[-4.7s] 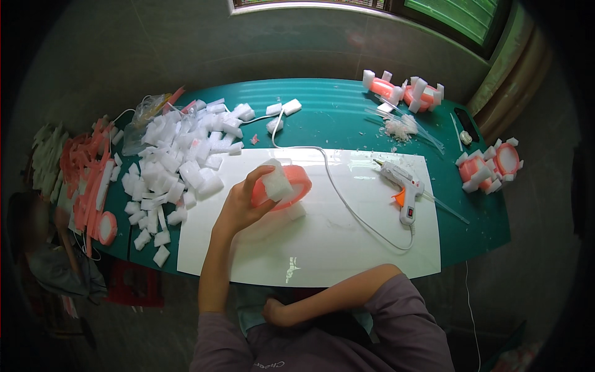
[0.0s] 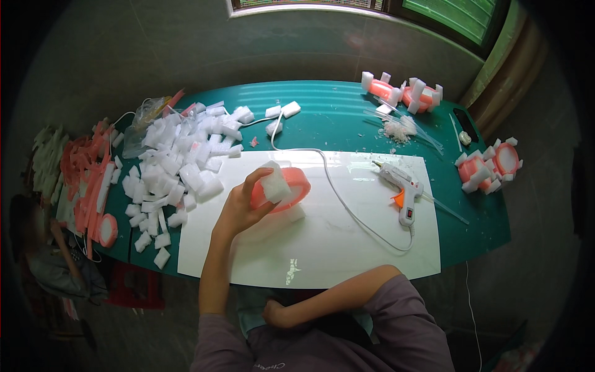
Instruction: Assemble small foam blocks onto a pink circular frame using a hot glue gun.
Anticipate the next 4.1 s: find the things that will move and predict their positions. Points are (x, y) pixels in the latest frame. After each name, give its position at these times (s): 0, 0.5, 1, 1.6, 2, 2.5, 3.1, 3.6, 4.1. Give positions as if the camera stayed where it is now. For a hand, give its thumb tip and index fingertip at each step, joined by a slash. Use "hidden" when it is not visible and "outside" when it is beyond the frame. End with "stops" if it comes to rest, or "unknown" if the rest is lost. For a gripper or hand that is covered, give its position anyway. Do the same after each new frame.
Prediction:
right hand: (275, 321)/(273, 318) (274, 321)/(274, 318) (275, 320)/(275, 318) (274, 320)/(274, 317) (275, 320)/(275, 317) (275, 319)/(275, 317) (275, 279)/(262, 276) (307, 191)/(296, 167) (320, 194)/(316, 171)

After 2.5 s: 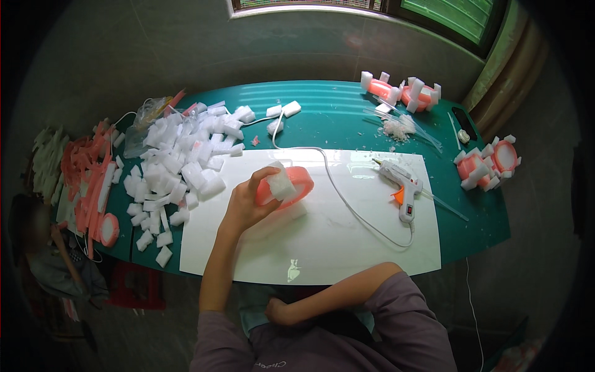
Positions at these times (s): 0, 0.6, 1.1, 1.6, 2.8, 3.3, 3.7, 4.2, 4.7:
pink circular frame with foam blocks: (285, 187) (284, 189) (284, 191) (295, 188) (494, 228) stops
pink circular frame: (109, 229) (109, 229) (109, 229) (109, 229) (109, 229) (109, 229) (109, 229) (116, 224) (88, 179)
left hand: (282, 200)/(271, 169) (281, 200)/(276, 168) (283, 198)/(280, 167) (290, 205)/(271, 155) (286, 191)/(284, 189) (286, 181)/(280, 182) (139, 166)/(127, 163) (116, 228)/(111, 242) (92, 183)/(78, 187)
right hand: (277, 318)/(277, 316) (278, 275)/(266, 272) (308, 190)/(298, 166) (321, 192)/(317, 170) (431, 190)/(432, 180) (288, 238)/(278, 234) (288, 237)/(276, 232) (293, 238)/(284, 232) (408, 200)/(418, 206)

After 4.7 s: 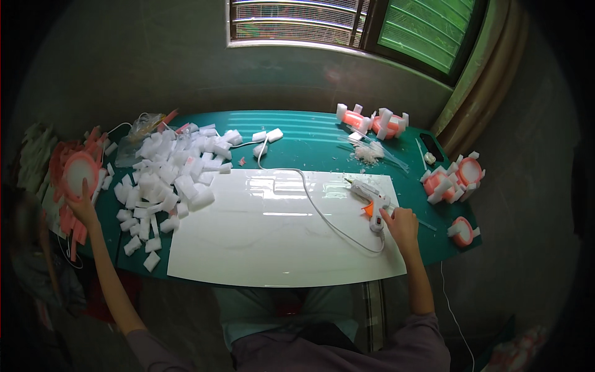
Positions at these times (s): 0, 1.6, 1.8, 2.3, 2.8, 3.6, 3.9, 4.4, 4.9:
pink circular frame: (81, 177) (271, 187) (271, 187) (271, 186) (273, 183) (276, 179) (272, 179) (282, 179) (275, 183)
hot glue gun: (372, 198) (324, 189) (324, 189) (323, 190) (328, 186) (355, 185) stops
white foam block: (202, 199) (202, 199) (202, 199) (202, 199) (202, 199) (202, 199) (202, 199) (199, 209) (298, 164)
left hand: (84, 181)/(69, 183) (274, 197)/(263, 188) stops
right hand: (377, 212)/(387, 217) (323, 212)/(320, 208) (324, 212)/(321, 209) (325, 216)/(319, 213) (328, 211)/(326, 208) (360, 185)/(373, 191) (222, 204)/(218, 196) (200, 215)/(192, 189) (300, 171)/(304, 159)

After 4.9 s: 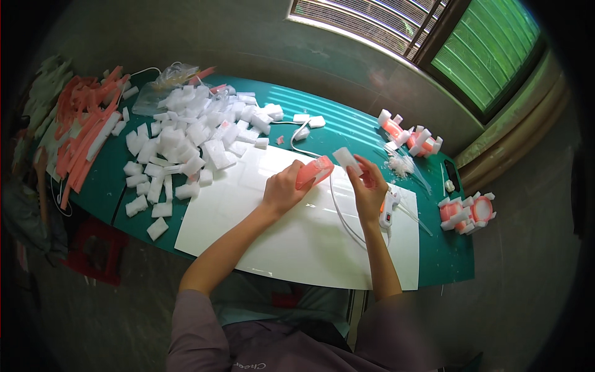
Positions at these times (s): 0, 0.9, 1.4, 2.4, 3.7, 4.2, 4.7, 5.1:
pink circular frame: (314, 173) (309, 178) (307, 177) (297, 168) (310, 177) stops
hot glue gun: (389, 203) (389, 203) (389, 203) (389, 203) (382, 190) (407, 174) (375, 186) (360, 189)
white foam block: (347, 162) (324, 164) (322, 166) (306, 190) (310, 203) stops
left hand: (312, 180)/(302, 171) (312, 182)/(301, 173) (312, 183)/(301, 172) (296, 167)/(288, 144) (304, 189)/(292, 168) stops
right hand: (347, 169)/(354, 158) (330, 176)/(329, 163) (328, 177)/(327, 166) (305, 193)/(313, 184) (375, 197)/(380, 202) (387, 193)/(395, 185) (362, 210)/(358, 197) (350, 216)/(347, 210)

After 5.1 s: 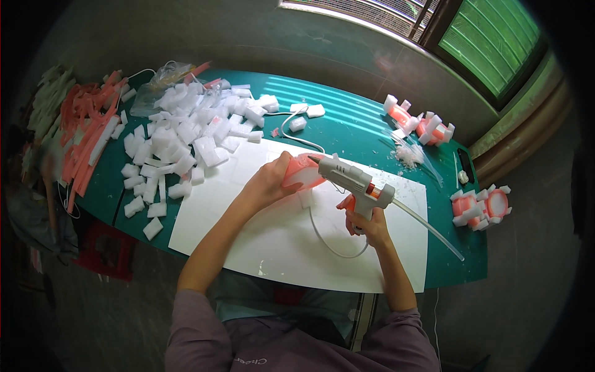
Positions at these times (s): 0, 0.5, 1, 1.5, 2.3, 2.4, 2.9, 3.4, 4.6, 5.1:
pink circular frame: (305, 171) (304, 172) (305, 171) (307, 170) (311, 164) (319, 165) (318, 170) (312, 168) (307, 173) (302, 176)
hot glue gun: (356, 184) (361, 184) (356, 186) (375, 177) (403, 198) stops
white foam block: hidden hidden hidden hidden hidden hidden (186, 118) (321, 143) (314, 161) (315, 165)
right hand: (346, 214)/(344, 207) (351, 214)/(353, 208) (347, 220)/(346, 210) (367, 208)/(367, 197) (232, 189)/(229, 179) (195, 152)/(192, 138) (184, 126)/(182, 111) (325, 157)/(327, 137) (313, 173)/(314, 157) (313, 178)/(312, 163)

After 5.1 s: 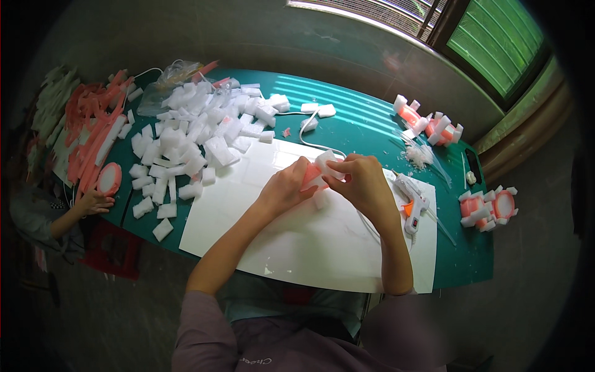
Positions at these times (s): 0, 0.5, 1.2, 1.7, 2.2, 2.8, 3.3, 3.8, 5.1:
left hand: (315, 190)/(304, 171) (317, 189)/(304, 170) (313, 188)/(302, 169) (313, 189)/(303, 168) (313, 189)/(303, 168) (313, 189)/(304, 169) (313, 188)/(305, 169) (312, 189)/(304, 169) (316, 188)/(303, 158)
right hand: (327, 179)/(326, 165) (329, 180)/(327, 165) (338, 172)/(325, 160) stops

